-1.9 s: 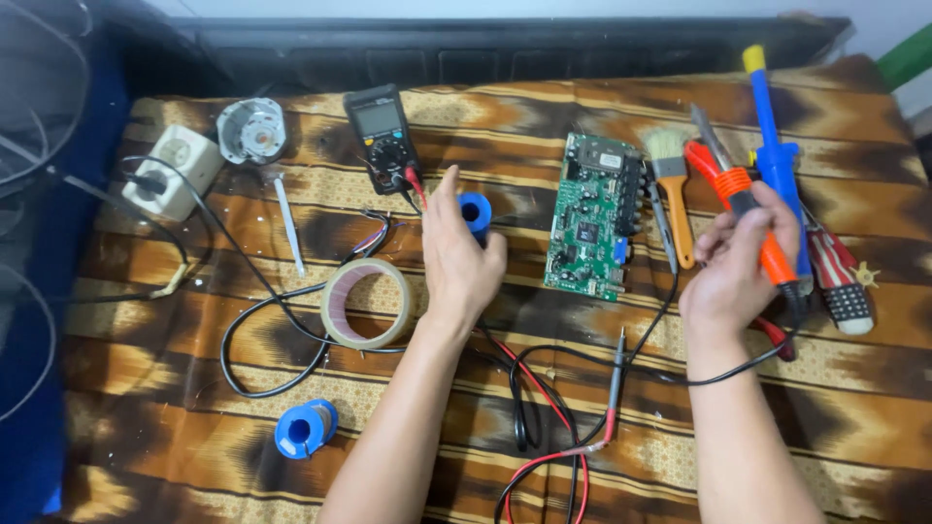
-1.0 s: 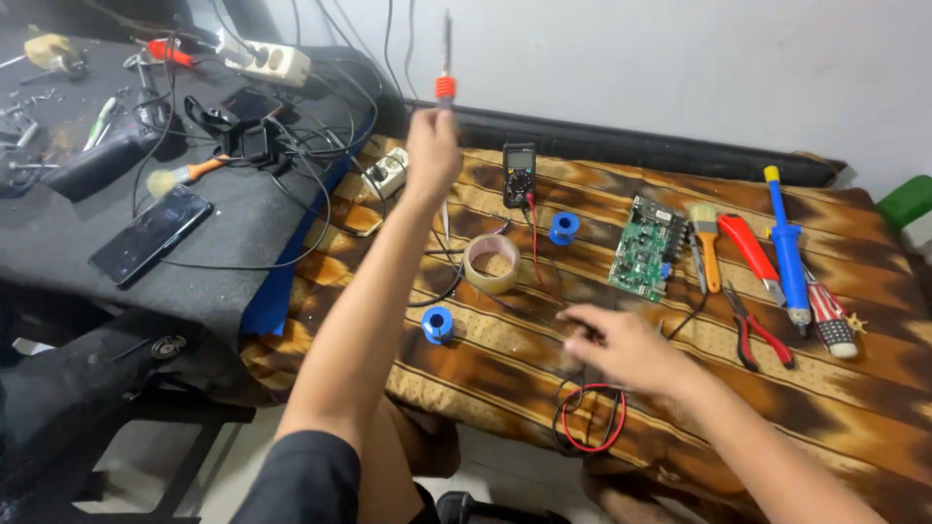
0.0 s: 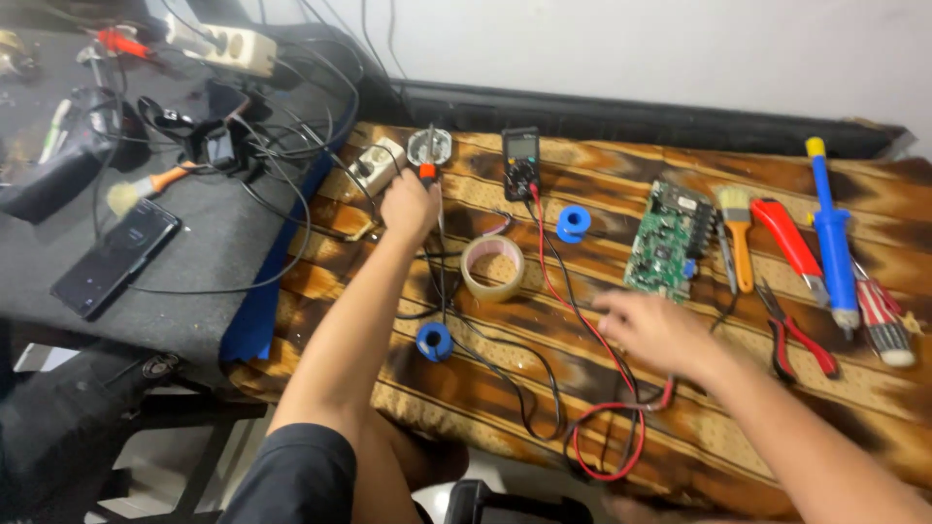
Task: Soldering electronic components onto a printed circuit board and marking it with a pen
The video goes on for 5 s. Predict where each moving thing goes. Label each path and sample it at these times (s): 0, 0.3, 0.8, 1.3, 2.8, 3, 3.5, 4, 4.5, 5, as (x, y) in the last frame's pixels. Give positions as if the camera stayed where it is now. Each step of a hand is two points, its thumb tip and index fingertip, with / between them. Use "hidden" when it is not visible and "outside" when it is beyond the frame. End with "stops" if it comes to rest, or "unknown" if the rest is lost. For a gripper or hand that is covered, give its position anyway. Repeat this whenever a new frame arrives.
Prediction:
multimeter probe with red lead: (670, 387) (670, 387) (695, 374) (623, 322) (583, 295) (587, 294) (639, 269) (641, 271) (645, 277) (646, 278)
gray multimeter probe with black lead: (727, 259) (727, 259) (727, 259) (727, 259) (734, 267) (724, 281) (725, 284) (738, 279) (733, 283) (732, 286)
left hand: (436, 185)/(412, 181) (487, 202)/(480, 183) (626, 368)/(629, 352) (650, 337)/(651, 275) (598, 295)/(593, 280) (605, 291)/(602, 274) (647, 269)/(646, 257) (656, 278)/(657, 266) stops
right hand: (606, 332)/(592, 315) (664, 275)/(664, 277) (685, 343)/(680, 326) (638, 297)/(622, 288) (734, 279)/(724, 255) (703, 284)/(714, 267) (706, 271)/(710, 254) (704, 261)/(707, 258) (691, 270)/(693, 269) (694, 270)/(695, 272)

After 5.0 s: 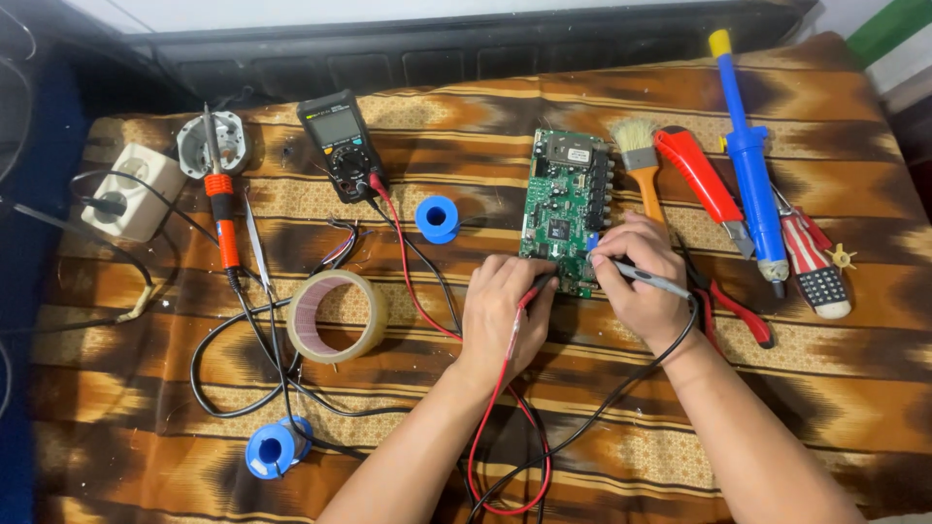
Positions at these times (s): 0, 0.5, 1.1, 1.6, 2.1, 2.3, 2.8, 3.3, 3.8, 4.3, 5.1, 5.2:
gray multimeter probe with black lead: (642, 275) (644, 275) (643, 275) (640, 276) (635, 269) (640, 269) (647, 268) (647, 272) (650, 279) (633, 292) (647, 285) (639, 283)

